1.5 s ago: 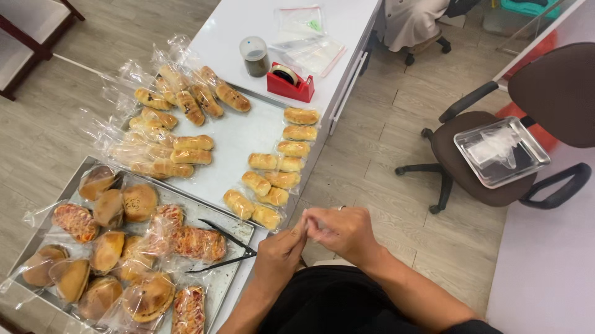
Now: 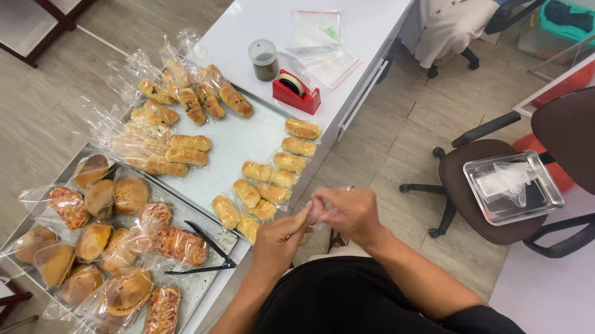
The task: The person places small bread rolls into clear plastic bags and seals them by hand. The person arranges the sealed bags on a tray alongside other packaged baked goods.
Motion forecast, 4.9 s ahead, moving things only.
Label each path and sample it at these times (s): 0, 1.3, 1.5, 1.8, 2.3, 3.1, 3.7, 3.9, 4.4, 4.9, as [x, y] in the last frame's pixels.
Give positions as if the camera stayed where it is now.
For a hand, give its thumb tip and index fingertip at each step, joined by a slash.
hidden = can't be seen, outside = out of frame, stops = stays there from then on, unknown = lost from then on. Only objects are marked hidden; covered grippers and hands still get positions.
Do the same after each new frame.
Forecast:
bagged golden bread roll: hidden [222, 219] [210, 227] [197, 200] [209, 190] [221, 190] [224, 190] [218, 187] [237, 163] [257, 146]
left hand: [309, 225]/[313, 207] [242, 219]/[204, 193] [209, 209]/[205, 198] [191, 185]/[190, 181] [210, 200]/[212, 198] [219, 201]/[223, 205] [215, 196]/[217, 190] [216, 188]/[212, 188] [236, 164]/[235, 157] [151, 146]/[154, 160]
right hand: [319, 195]/[315, 207] [243, 205]/[236, 204] [230, 209]/[221, 203] [219, 182]/[221, 182] [228, 193]/[229, 196] [236, 192]/[240, 195] [227, 187]/[232, 186] [218, 183]/[221, 178] [229, 147]/[239, 158] [268, 148]/[276, 147]

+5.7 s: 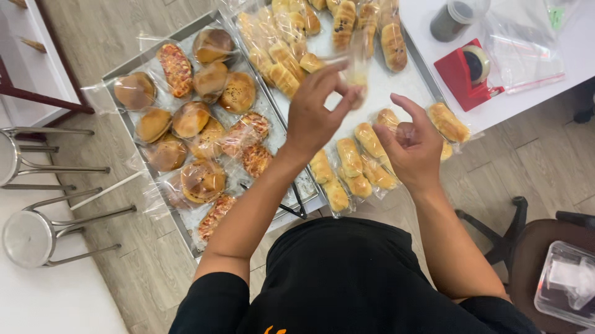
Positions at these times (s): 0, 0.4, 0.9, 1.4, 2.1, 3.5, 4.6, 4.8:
bagged golden bread roll: [355, 91] [312, 192] [334, 185] [345, 196] [361, 191] [354, 175] [338, 179] [338, 180]
left hand: [357, 92]/[347, 97] [327, 161]/[316, 166] [334, 204]/[320, 148] [348, 183]/[348, 162] [344, 201]/[352, 189] [347, 182]/[347, 174] [330, 192]/[325, 188] [331, 194]/[330, 182]
right hand: [377, 125]/[393, 99] [350, 155]/[362, 133] [350, 176]/[342, 175] [357, 188]/[362, 182] [394, 173]/[398, 170] [366, 179]/[363, 172] [353, 185]/[351, 200] [351, 190]/[361, 193]

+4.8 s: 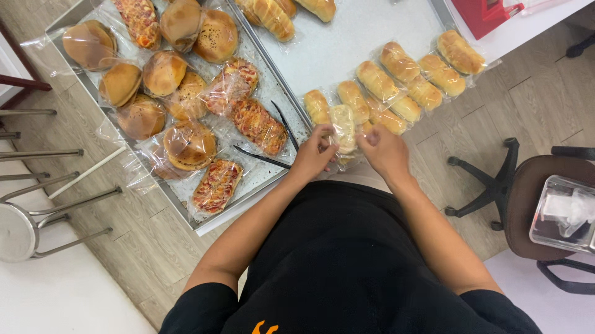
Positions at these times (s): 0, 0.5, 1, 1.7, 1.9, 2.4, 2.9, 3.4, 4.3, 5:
bagged golden bread roll: [342, 129] [342, 130] [385, 87] [425, 53] stops
bagged golden bread roll: [273, 19] [273, 19] [273, 19] [273, 19] [279, 20] [365, 96] [340, 132] [363, 142] [347, 133] [341, 85]
left hand: [338, 145]/[334, 132] [336, 144]/[334, 118] [361, 137]/[379, 122] outside outside [378, 94]/[373, 89] [353, 99]/[352, 87] [370, 111]/[376, 101] [344, 131]/[342, 121] [344, 61]/[308, 11]
right hand: [357, 138]/[368, 141] [358, 127]/[351, 120] [384, 89]/[399, 90] [451, 84]/[457, 72] [437, 95]/[438, 86] [349, 78]/[358, 76] [356, 125]/[374, 82] [374, 118]/[375, 109] [428, 110]/[429, 108] [345, 62]/[330, 51]

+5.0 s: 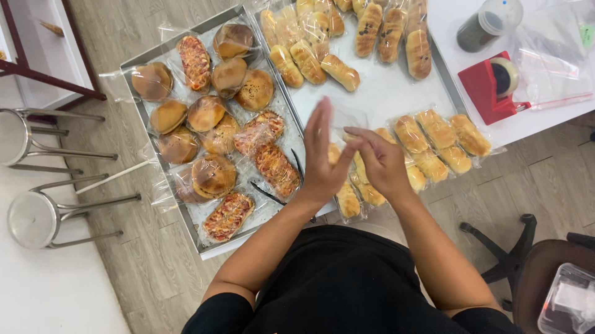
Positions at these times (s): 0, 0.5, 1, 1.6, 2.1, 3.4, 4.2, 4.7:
bagged golden bread roll: [350, 158] [343, 114] [343, 140] [343, 144] [348, 134] [445, 102] stops
bagged golden bread roll: [340, 72] [340, 72] [340, 72] [340, 72] [340, 72] [373, 151] [359, 182] [368, 179]
left hand: [354, 141]/[328, 103] [346, 112]/[342, 106] [333, 137]/[317, 128] [334, 142]/[319, 127] [345, 132]/[338, 111] [371, 157]/[368, 152] [356, 174]/[354, 157] [354, 186]/[364, 174]
right hand: [357, 137]/[346, 126] [364, 117]/[356, 117] [354, 150]/[357, 162] [350, 148]/[359, 152] [353, 121]/[352, 137] [370, 125]/[372, 115] [365, 193]/[373, 185] [384, 162]/[387, 159]

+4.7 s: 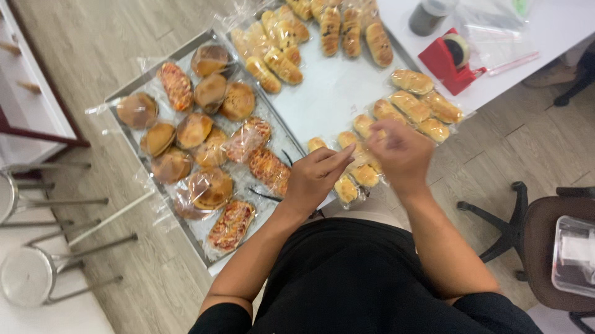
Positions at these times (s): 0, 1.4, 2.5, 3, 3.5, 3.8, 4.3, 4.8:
bagged golden bread roll: [359, 156] [328, 126] [332, 139] [332, 142] [333, 139] [316, 132] [304, 140] [309, 136]
left hand: [347, 158]/[354, 144] [331, 127]/[327, 125] [326, 139]/[330, 145] [329, 149]/[321, 139] [323, 136]/[310, 119] [312, 144]/[310, 127] [300, 158]/[306, 151] [260, 43]/[244, 42]
right hand: [370, 132]/[371, 129] [344, 113]/[341, 108] [344, 132]/[355, 143] [344, 142]/[356, 138] [337, 126]/[343, 132] [325, 144]/[320, 125] [355, 140]/[344, 137] [403, 105]/[388, 106]

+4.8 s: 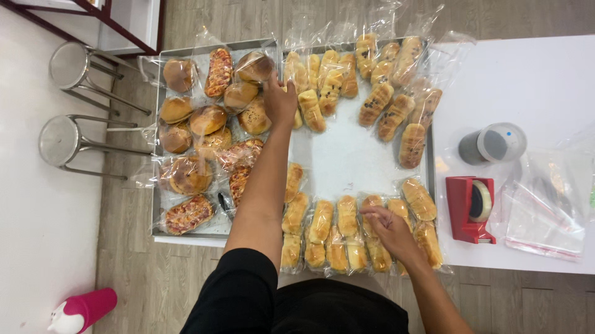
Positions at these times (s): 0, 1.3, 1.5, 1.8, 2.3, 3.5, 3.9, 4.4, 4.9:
bagged golden bread roll: [295, 113] [227, 256] [224, 262] [235, 284] outside [285, 291] [260, 221] [254, 216] [284, 201]
left hand: [290, 83]/[278, 73] [138, 271]/[175, 233] [151, 291]/[161, 271] [176, 306]/[182, 296] outside [275, 315]/[285, 303] [230, 229]/[235, 210] [232, 207]/[239, 192] [263, 195]/[270, 180]
right hand: [371, 221]/[359, 212] [193, 261]/[200, 257] [213, 263]/[218, 270] [217, 287]/[225, 285] outside [384, 281]/[385, 280] [349, 192]/[360, 186] [362, 175]/[359, 172] [333, 181]/[337, 180]

